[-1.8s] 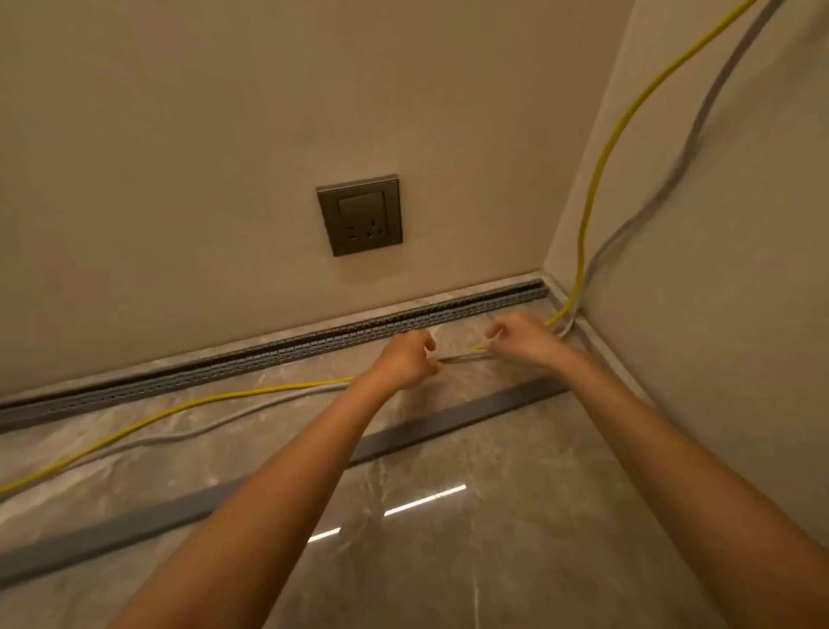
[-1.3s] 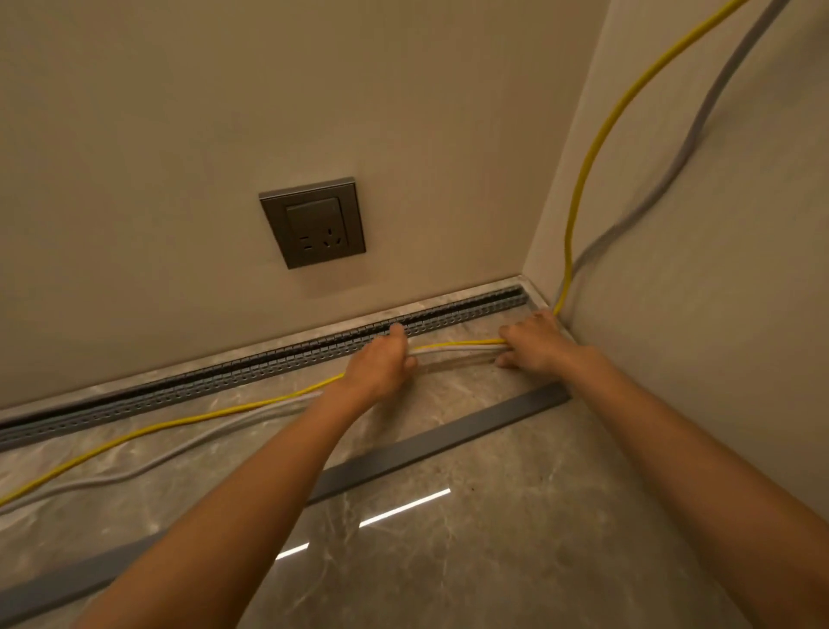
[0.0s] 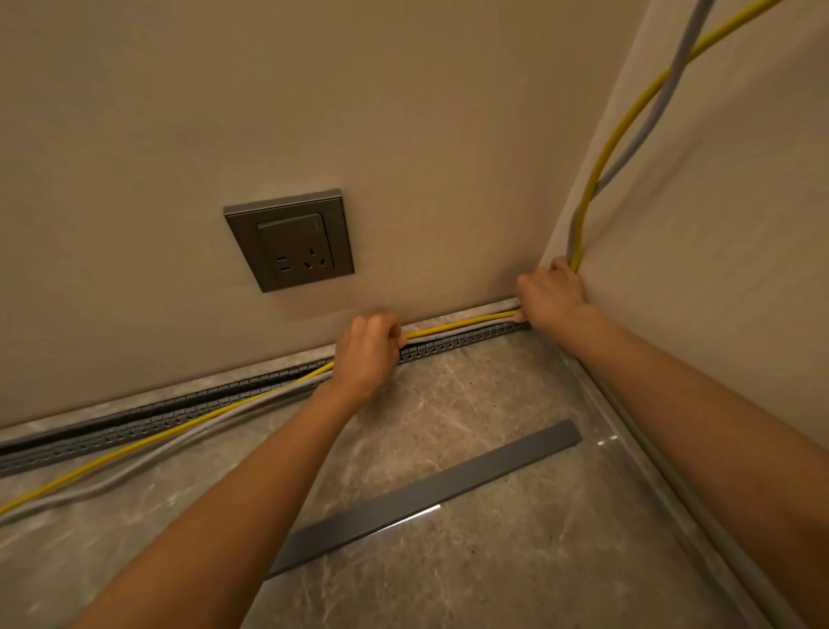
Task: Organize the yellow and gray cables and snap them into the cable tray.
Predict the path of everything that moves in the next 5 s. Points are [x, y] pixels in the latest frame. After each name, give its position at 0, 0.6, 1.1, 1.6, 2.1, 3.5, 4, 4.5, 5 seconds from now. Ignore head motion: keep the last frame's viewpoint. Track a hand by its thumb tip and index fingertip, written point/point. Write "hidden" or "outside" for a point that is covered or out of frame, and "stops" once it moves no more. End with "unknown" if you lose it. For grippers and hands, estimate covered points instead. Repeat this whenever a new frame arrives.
left hand: [393, 336]/[395, 345] [384, 339]/[394, 340] [392, 365]/[403, 358] [392, 391]/[393, 384] [407, 342]/[413, 337] [314, 380]/[306, 362] [257, 418]/[270, 400] [271, 388]/[275, 388] [278, 370]/[285, 363]
right hand: [521, 302]/[526, 290] [524, 287]/[515, 289] [531, 300]/[521, 303] [531, 285]/[522, 275] [525, 292]/[513, 290] [414, 351]/[409, 339] [375, 353]/[372, 347] [377, 358]/[374, 352] [382, 354]/[373, 348]

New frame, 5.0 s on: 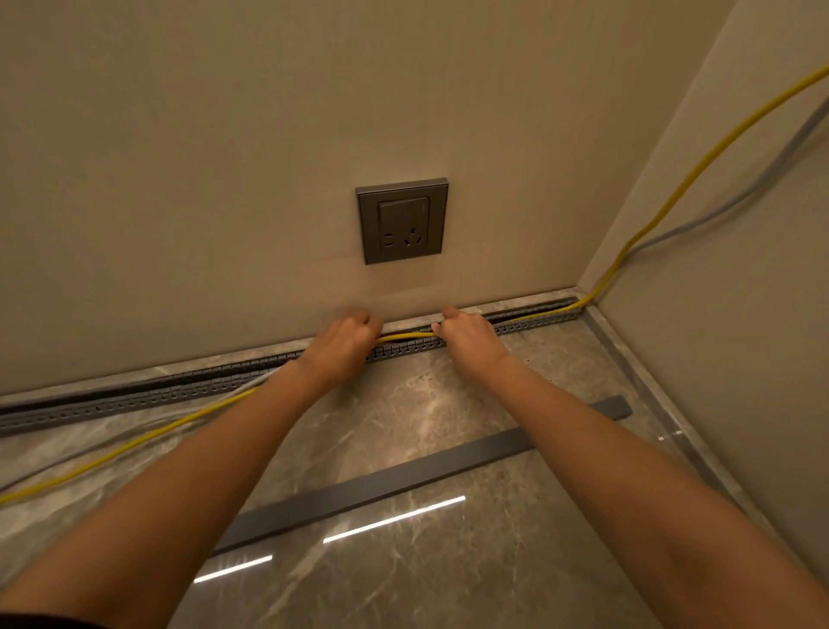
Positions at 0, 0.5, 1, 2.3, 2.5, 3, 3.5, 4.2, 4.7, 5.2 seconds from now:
yellow and gray cables: [391, 337] [403, 342] [335, 354] [274, 367] [275, 360] [284, 363] [326, 357] [340, 357] [289, 366] [173, 393]
left hand: [362, 337]/[366, 333] [376, 383]/[376, 372] [381, 356]/[386, 345] [219, 390]/[237, 364] [228, 373]/[239, 361] [233, 369]/[246, 359] [281, 376]/[296, 361] [301, 387]/[301, 369] [244, 395]/[251, 377] [101, 432]/[122, 380]
right hand: [453, 329]/[442, 325] [451, 327]/[439, 326] [456, 344]/[434, 321] [348, 381]/[334, 347] [336, 380]/[328, 344] [333, 391]/[331, 350] [407, 373]/[402, 332] [424, 360]/[422, 339] [379, 370]/[374, 354] [209, 430]/[191, 378]

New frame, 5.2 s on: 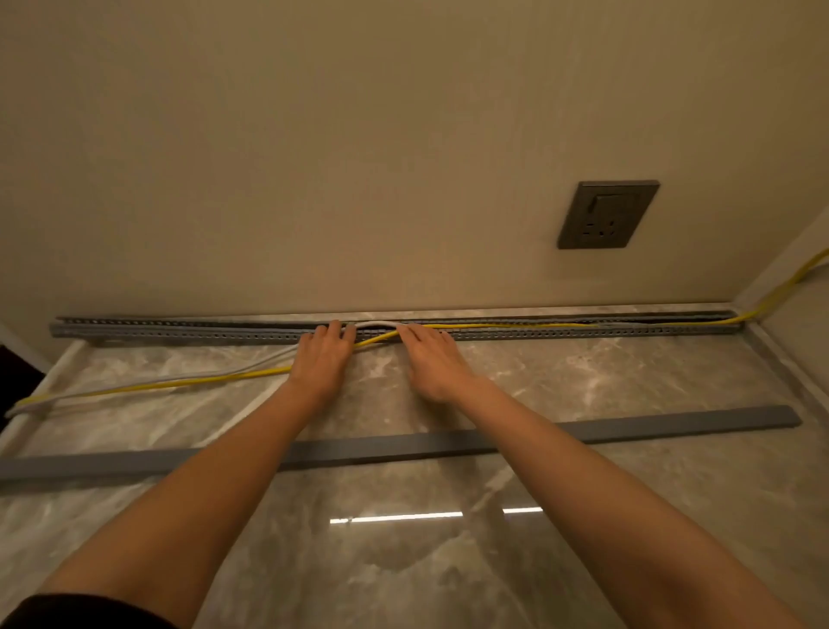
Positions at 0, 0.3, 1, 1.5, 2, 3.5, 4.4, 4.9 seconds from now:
yellow and gray cables: [386, 332] [377, 332] [370, 326] [371, 323] [375, 324] [396, 328] [395, 330] [332, 328]
left hand: [333, 351]/[348, 316] [312, 351]/[329, 313] [296, 323]/[309, 314] [317, 313]/[310, 318] [349, 323]/[349, 315] [360, 341]/[369, 326] [362, 348]/[368, 331] [283, 337]/[287, 317]
right hand: [414, 365]/[400, 323] [403, 364]/[401, 320] [400, 353]/[400, 323] [411, 349]/[404, 318] [396, 351]/[399, 333] [414, 353]/[411, 322] [409, 356]/[414, 330] [349, 349]/[344, 323]

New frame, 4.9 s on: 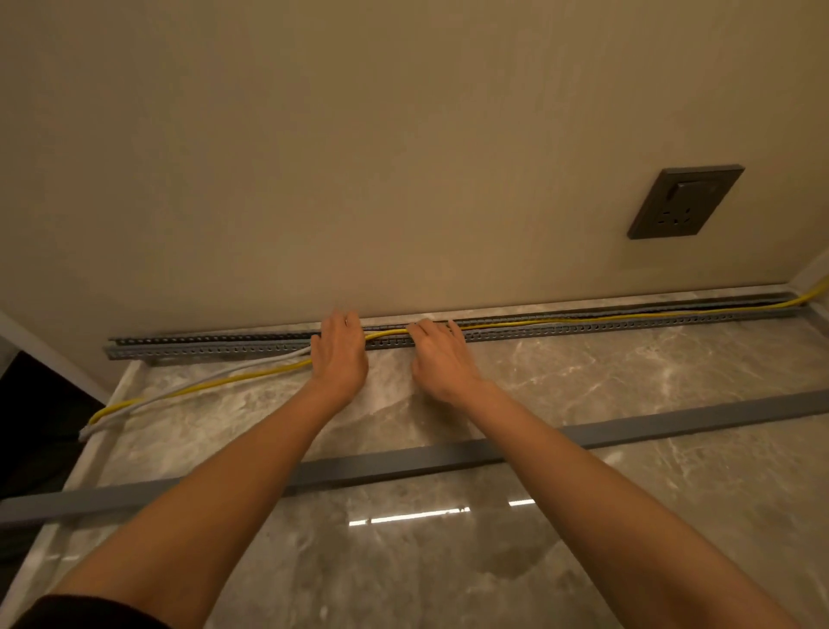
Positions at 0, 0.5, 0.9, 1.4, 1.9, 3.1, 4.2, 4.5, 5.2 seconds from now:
yellow and gray cables: [399, 332] [436, 330] [429, 331] [429, 331] [412, 330] [415, 331] [413, 333] [399, 334] [379, 335]
left hand: [350, 344]/[350, 322] [272, 360]/[287, 338] [270, 340]/[295, 326] [288, 332]/[310, 313] [293, 332]/[289, 334] [285, 331]/[292, 332] [278, 330]/[284, 330] [212, 341]/[207, 329] [159, 377]/[182, 347]
right hand: [421, 353]/[410, 326] [385, 357]/[384, 329] [379, 358]/[383, 338] [372, 355]/[382, 347] [322, 354]/[336, 334] [338, 370]/[338, 338] [330, 360]/[331, 341] [273, 368]/[259, 330] [276, 375]/[256, 354]

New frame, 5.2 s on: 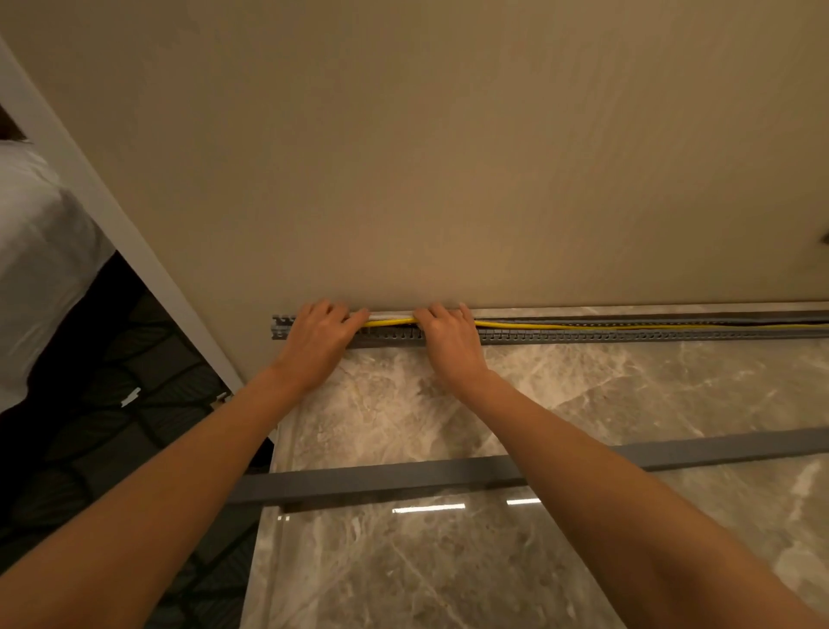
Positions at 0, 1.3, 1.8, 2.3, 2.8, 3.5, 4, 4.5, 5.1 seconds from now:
yellow and gray cables: [570, 328] [538, 328] [529, 327] [523, 325] [520, 325] [523, 326] [520, 327] [528, 327] [548, 330]
slotted gray cable tray: [570, 332] [570, 332] [570, 332] [570, 332] [570, 332] [570, 332] [570, 332] [570, 332] [548, 335]
left hand: [321, 357]/[347, 327] [311, 342]/[295, 355] [289, 345]/[275, 353] [279, 308]/[274, 325] [275, 311]/[271, 323] [270, 364]/[263, 348] [258, 318]/[263, 313] [279, 308]/[277, 308] [288, 336]/[299, 332]
right hand: [443, 363]/[425, 339] [380, 386]/[373, 367] [367, 326]/[353, 316] [370, 326]/[357, 319] [369, 324]/[358, 320] [367, 318]/[362, 320] [374, 320]/[363, 314] [388, 315]/[374, 314] [390, 336]/[377, 316]

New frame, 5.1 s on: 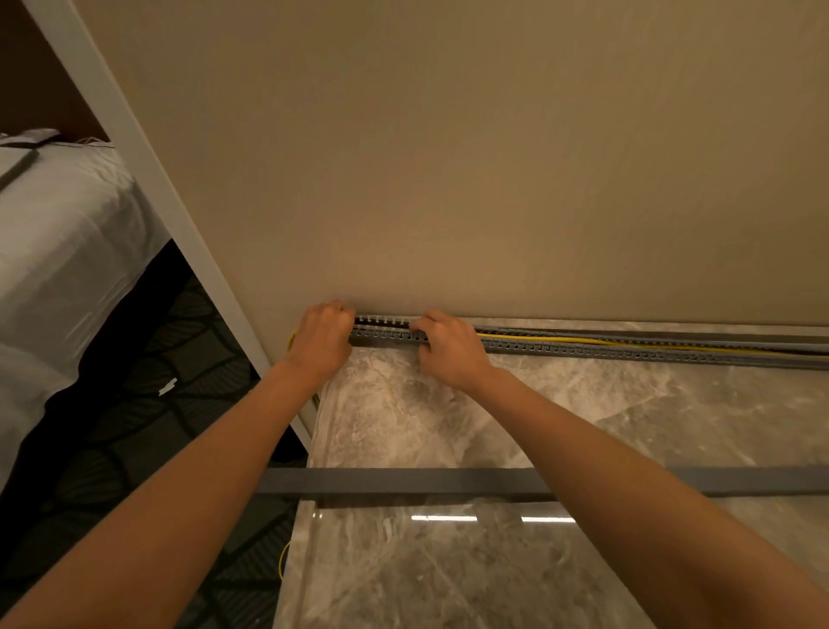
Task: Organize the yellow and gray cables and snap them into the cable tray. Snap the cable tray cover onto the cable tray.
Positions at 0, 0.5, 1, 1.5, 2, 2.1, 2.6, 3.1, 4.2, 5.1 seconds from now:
yellow and gray cables: [589, 342] [629, 346] [662, 349] [740, 353] [803, 356] [759, 354] outside outside outside outside
slotted gray cable tray: [589, 348] [625, 351] [667, 353] [727, 356] [726, 356] [727, 357] [815, 360] outside outside outside
flat gray cable tray cover: [525, 482] [525, 482] [525, 482] [525, 482] [525, 482] [525, 482] [525, 482] [525, 482] [525, 482] [762, 436]
left hand: [328, 336]/[338, 333] [433, 346]/[442, 330] [500, 335]/[488, 327] [673, 356]/[660, 350] [774, 349]/[754, 345] [804, 354]/[787, 351] outside outside outside outside
right hand: [426, 341]/[414, 321] [518, 359]/[500, 329] [609, 375]/[586, 332] [816, 390]/[795, 346] outside outside outside outside outside outside

